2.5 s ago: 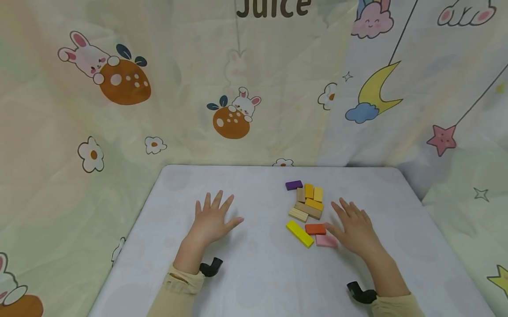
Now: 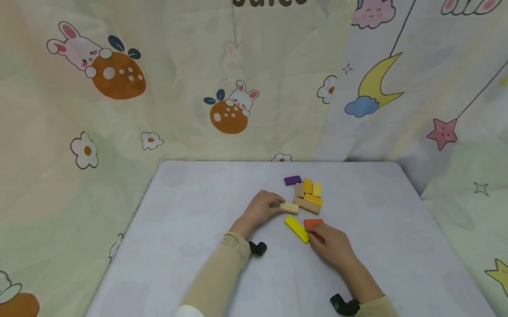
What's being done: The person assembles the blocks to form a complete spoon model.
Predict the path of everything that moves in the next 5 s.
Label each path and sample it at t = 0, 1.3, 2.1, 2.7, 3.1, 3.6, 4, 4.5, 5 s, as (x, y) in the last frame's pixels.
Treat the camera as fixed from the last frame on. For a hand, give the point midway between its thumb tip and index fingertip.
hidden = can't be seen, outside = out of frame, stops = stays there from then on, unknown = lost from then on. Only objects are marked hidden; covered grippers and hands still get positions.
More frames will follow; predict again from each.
small cream wooden block: (289, 208) (259, 206) stops
long bright yellow block: (297, 229) (297, 229) (296, 230) (290, 233) (291, 233) (291, 233) (291, 232) (270, 226) (260, 225)
left hand: (287, 207) (256, 207) stops
right hand: (309, 235) (309, 235) (306, 236) (297, 241) (294, 237) (292, 237) (291, 235) (270, 230) (260, 228)

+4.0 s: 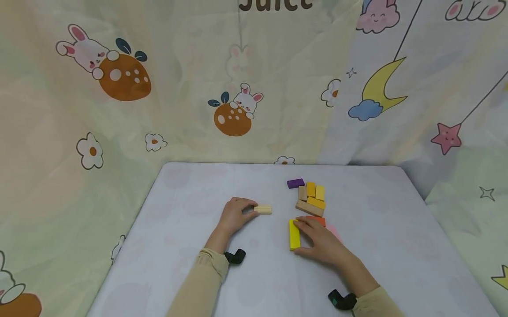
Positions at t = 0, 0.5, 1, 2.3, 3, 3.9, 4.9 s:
long bright yellow block: (294, 235) (274, 229) (263, 228) stops
right hand: (295, 238) (274, 233) (263, 231) (263, 230) (271, 227) (331, 237) (330, 236)

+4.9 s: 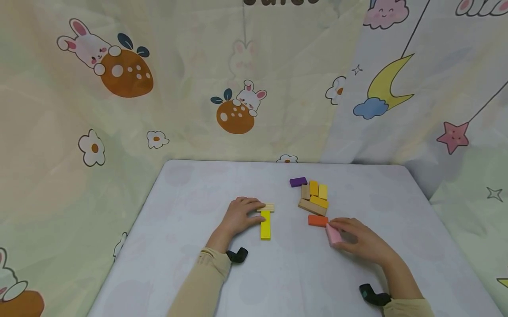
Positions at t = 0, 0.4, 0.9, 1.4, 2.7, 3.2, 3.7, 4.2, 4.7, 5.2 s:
pink block: (334, 234) (314, 228) (280, 236) (266, 246) stops
right hand: (333, 236) (314, 231) (280, 239) (265, 249) (264, 253) (266, 249) (300, 223) (327, 220) (327, 222) (321, 227)

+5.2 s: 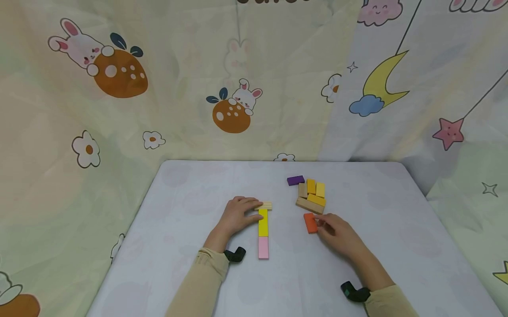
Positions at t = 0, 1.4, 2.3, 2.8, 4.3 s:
red-orange block: (310, 223) (306, 225) (264, 262) hidden (262, 272)
right hand: (318, 225) (306, 227) (263, 265) unknown

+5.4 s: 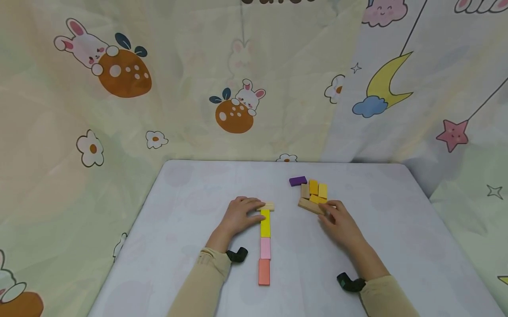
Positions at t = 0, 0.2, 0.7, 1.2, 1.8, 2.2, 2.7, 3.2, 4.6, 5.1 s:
long tan wooden block: (312, 206) (312, 206) (311, 208) (311, 207) (288, 199) (273, 196) (265, 197) stops
right hand: (321, 211) (322, 212) (321, 214) (321, 211) (297, 201) (281, 196) (274, 197) (274, 198) (312, 199) (326, 203)

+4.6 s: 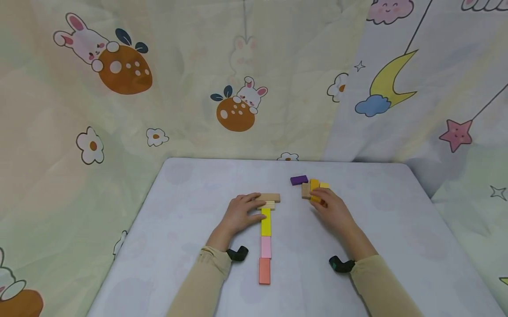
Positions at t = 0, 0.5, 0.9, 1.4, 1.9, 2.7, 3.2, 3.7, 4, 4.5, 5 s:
small golden-yellow block: (317, 199) (320, 201) (320, 201) (316, 206) (316, 205) (315, 205) (315, 205) (301, 198) (281, 187) (263, 183) (256, 185)
right hand: (313, 199) (328, 203) (329, 203) (323, 208) (320, 208) (317, 207) (317, 208) (301, 199) (282, 190) (262, 185) (258, 186)

